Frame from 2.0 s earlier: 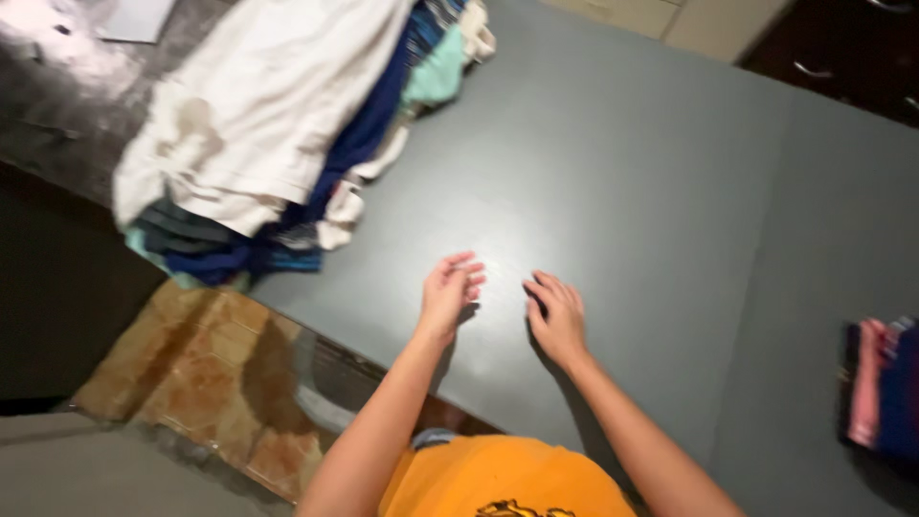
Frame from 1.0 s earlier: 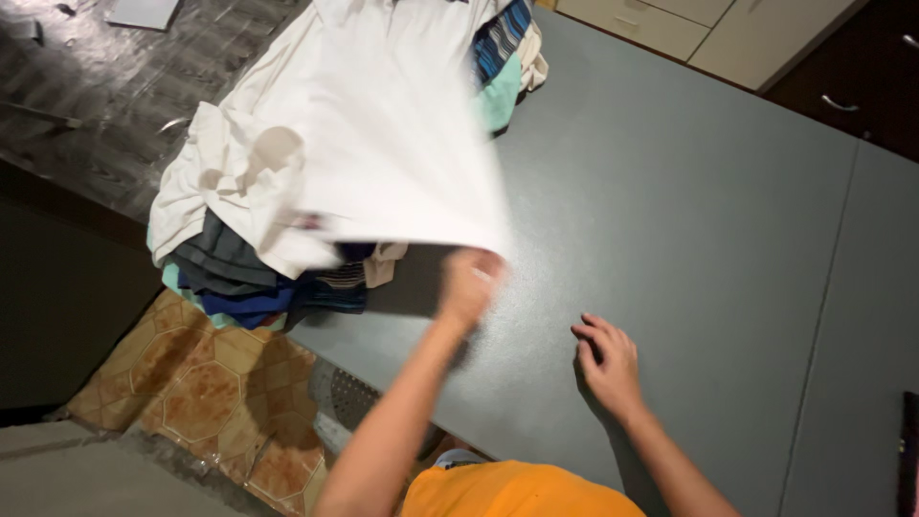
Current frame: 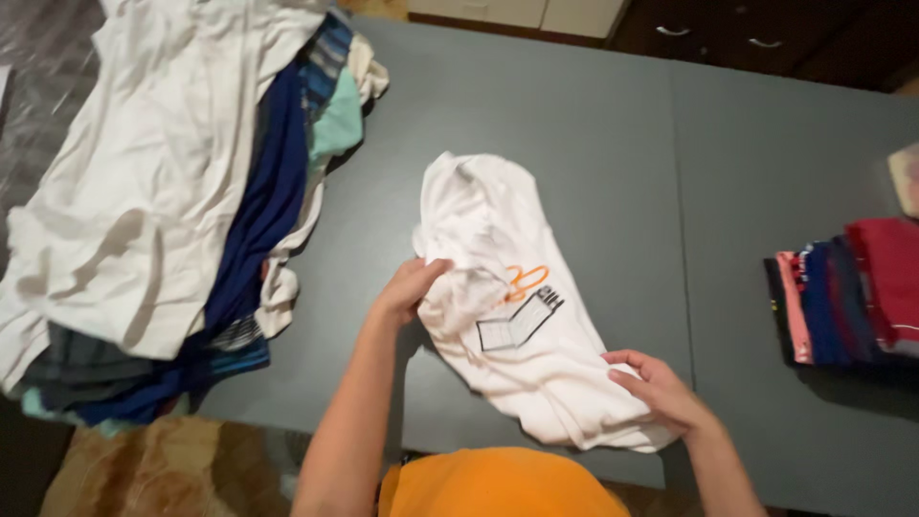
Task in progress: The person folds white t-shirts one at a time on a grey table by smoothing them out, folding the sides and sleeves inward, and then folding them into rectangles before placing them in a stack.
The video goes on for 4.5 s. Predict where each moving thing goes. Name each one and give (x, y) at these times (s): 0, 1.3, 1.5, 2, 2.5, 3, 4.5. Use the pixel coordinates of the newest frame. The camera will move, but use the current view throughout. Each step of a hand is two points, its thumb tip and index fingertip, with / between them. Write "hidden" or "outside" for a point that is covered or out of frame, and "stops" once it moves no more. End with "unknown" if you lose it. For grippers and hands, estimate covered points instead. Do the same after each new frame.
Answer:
white t-shirt with orange and black print: (517, 309) (583, 281) (572, 303) (555, 322) (561, 348) (580, 345) (533, 304)
left hand: (445, 259)/(446, 261) (580, 323)/(569, 287) (574, 379)/(550, 324) (550, 365)/(534, 321) (553, 374)/(546, 337) (523, 333)/(562, 313) (396, 287)/(428, 273)
right hand: (612, 376)/(601, 364) (599, 332)/(609, 290) (612, 319)/(602, 287) (608, 340)/(601, 307) (585, 339)/(585, 301) (638, 328)/(595, 289) (692, 295)/(667, 280)

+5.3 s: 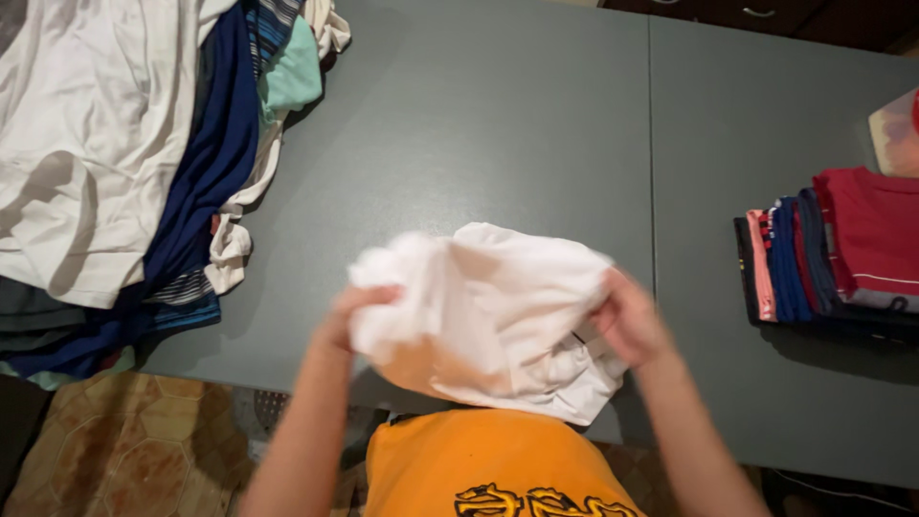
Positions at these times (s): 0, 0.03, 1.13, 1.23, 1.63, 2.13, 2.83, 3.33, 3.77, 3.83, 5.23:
white t-shirt with orange and black print: (488, 316) (486, 313) (496, 298) (494, 294) (487, 296) (497, 298) (509, 298) (510, 295) (509, 289) (509, 291) (509, 276)
left hand: (404, 299)/(415, 280) (388, 289)/(405, 271) (432, 279)/(438, 293) (455, 306)/(446, 329) (446, 279)/(468, 284) (487, 307)/(502, 317) (516, 331)/(499, 331) (501, 266)/(500, 275) (534, 322)/(518, 308) (539, 320)/(529, 311) (416, 323)/(426, 299)
right hand: (610, 274)/(584, 277) (632, 262)/(599, 260) (607, 285)/(612, 272) (562, 311)/(549, 310) (512, 293)/(507, 280) (535, 278)/(543, 274) (637, 282)/(647, 290) (629, 292)/(643, 279) (631, 287)/(618, 272) (623, 290)/(609, 279) (526, 337)/(508, 302)

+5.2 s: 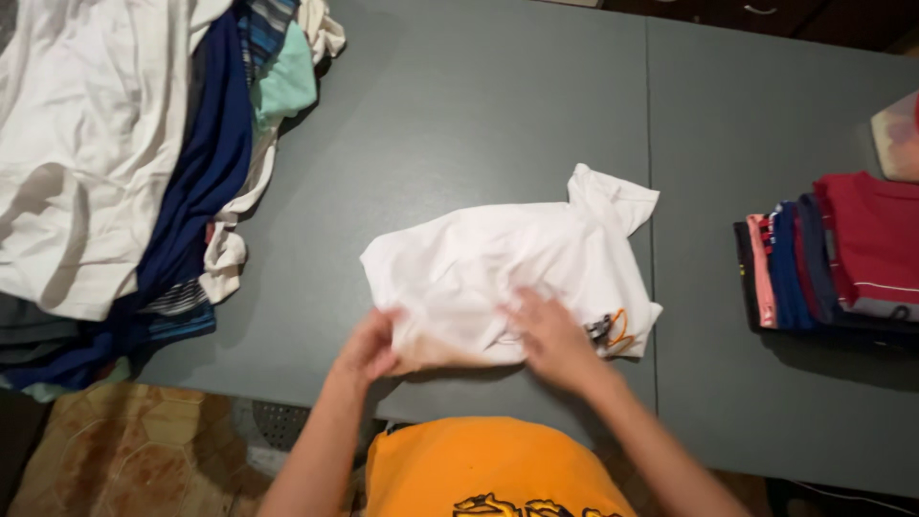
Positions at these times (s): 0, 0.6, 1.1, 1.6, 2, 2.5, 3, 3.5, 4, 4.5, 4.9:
white t-shirt with orange and black print: (510, 276) (543, 234) (503, 247) (493, 261) (494, 253) (499, 253) (476, 258) (473, 247) (498, 356) outside (488, 127)
left hand: (416, 324)/(426, 299) (494, 285)/(500, 274) (348, 231)/(348, 218) (364, 318)/(345, 290) (350, 272)/(365, 275) (367, 313)/(355, 295) (271, 288)/(260, 289) (307, 248)/(305, 222) (438, 218)/(440, 191) outside (324, 264)/(347, 243)
right hand: (527, 337)/(509, 303) (487, 307)/(501, 244) (748, 267)/(744, 247) (662, 283)/(650, 280) (684, 269)/(659, 260) (666, 295)/(647, 283) (667, 315)/(668, 300) (650, 275)/(638, 246) (524, 316)/(509, 309) (733, 102)/(758, 61) (652, 284)/(635, 264)

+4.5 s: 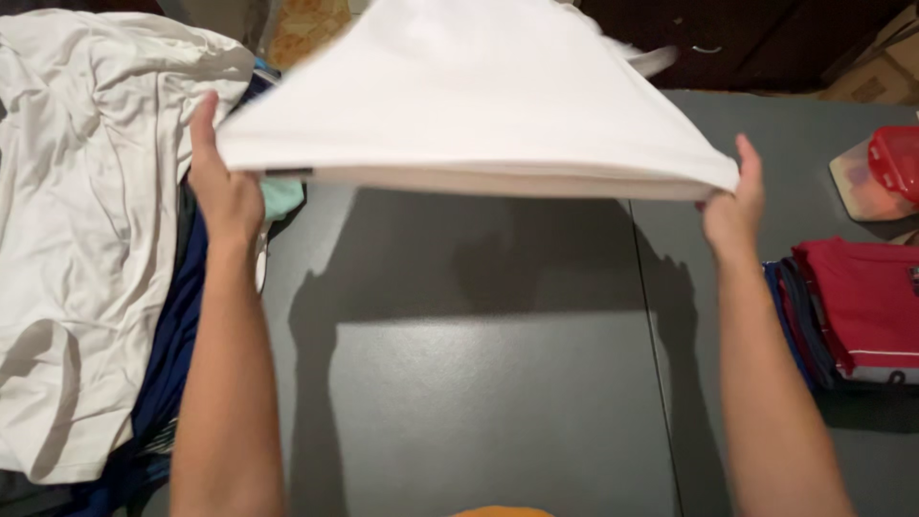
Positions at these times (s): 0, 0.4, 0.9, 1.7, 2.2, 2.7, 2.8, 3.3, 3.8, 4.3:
white t-shirt with orange and black print: (481, 101) (475, 216) (472, 213) (526, 255) (521, 243) (485, 314) (488, 329) (485, 360) (465, 315) (460, 304)
left hand: (232, 145)/(199, 98) (320, 379)/(342, 352) (275, 340)/(296, 301) (586, 490)/(559, 464) (397, 222)/(367, 192) (385, 400)/(327, 376) (382, 422)/(323, 396) (367, 406)/(300, 378) (323, 255)/(311, 264) (356, 266)/(355, 243)
right hand: (719, 186)/(736, 145) (659, 354)/(639, 335) (693, 323)/(673, 301) (701, 245)/(740, 215) (615, 314)/(654, 294) (622, 322)/(640, 289) (634, 352)/(651, 319) (668, 377)/(693, 357) (476, 194)/(475, 177) (431, 130)/(444, 123)

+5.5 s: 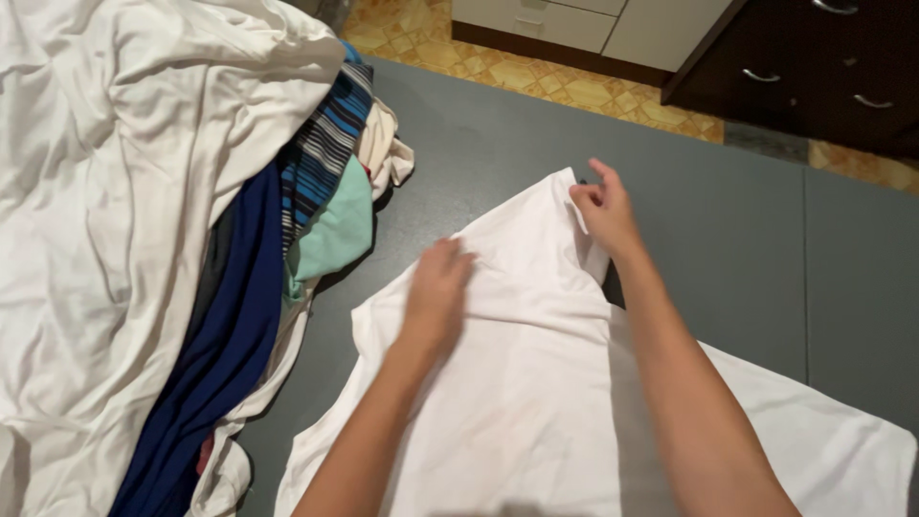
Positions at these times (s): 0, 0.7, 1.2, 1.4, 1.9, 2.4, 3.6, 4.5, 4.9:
white t-shirt with orange and black print: (553, 416) (559, 422) (547, 444) (533, 456) (536, 453) (551, 466) (560, 442) (553, 430) (547, 472)
left hand: (465, 277)/(463, 249) (538, 294)/(476, 222) (505, 275)/(440, 210) (461, 250)/(421, 207) (359, 328)/(326, 326) (327, 324)/(283, 307) (570, 281)/(568, 270) (488, 299)/(463, 258) (409, 374)/(347, 336)
right hand: (575, 191)/(592, 164) (597, 225)/(609, 211) (760, 440)/(794, 417) (809, 476)/(838, 453) (809, 385)/(827, 391) (841, 409)/(865, 411) (835, 375)/(842, 364) (782, 363)/(813, 334) (710, 512)/(767, 489)

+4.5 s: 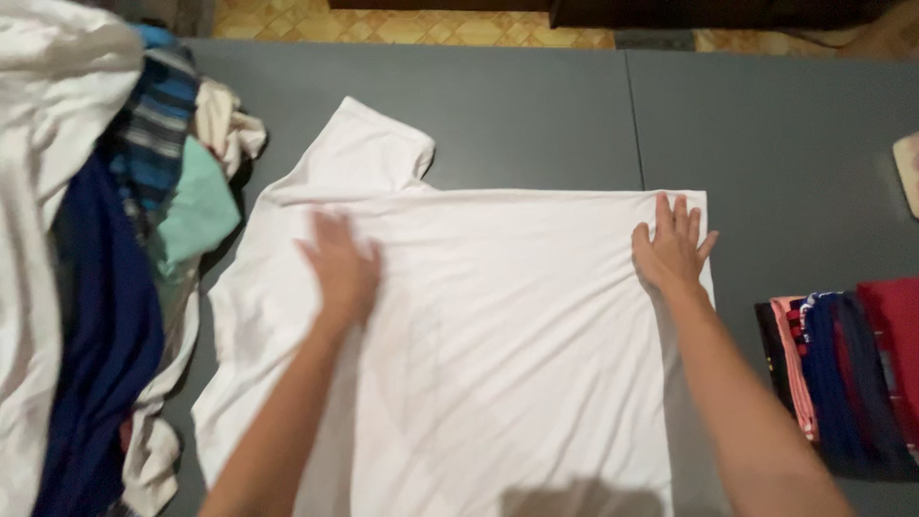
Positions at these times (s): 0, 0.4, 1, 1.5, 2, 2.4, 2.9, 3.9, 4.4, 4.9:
white t-shirt with orange and black print: (459, 345) (451, 379) (463, 392) (461, 400) (459, 417) (461, 412) (444, 435) (465, 482) (471, 472) (456, 454)
left hand: (374, 245)/(339, 213) (306, 330)/(235, 312) (211, 435)/(194, 432) outside outside outside outside outside outside/(415, 478) (263, 394)/(209, 380)
right hand: (641, 228)/(664, 196) (599, 371)/(641, 337) (736, 494)/(763, 492) (732, 505)/(748, 502) outside outside outside outside outside/(671, 498) (695, 380)/(705, 362)

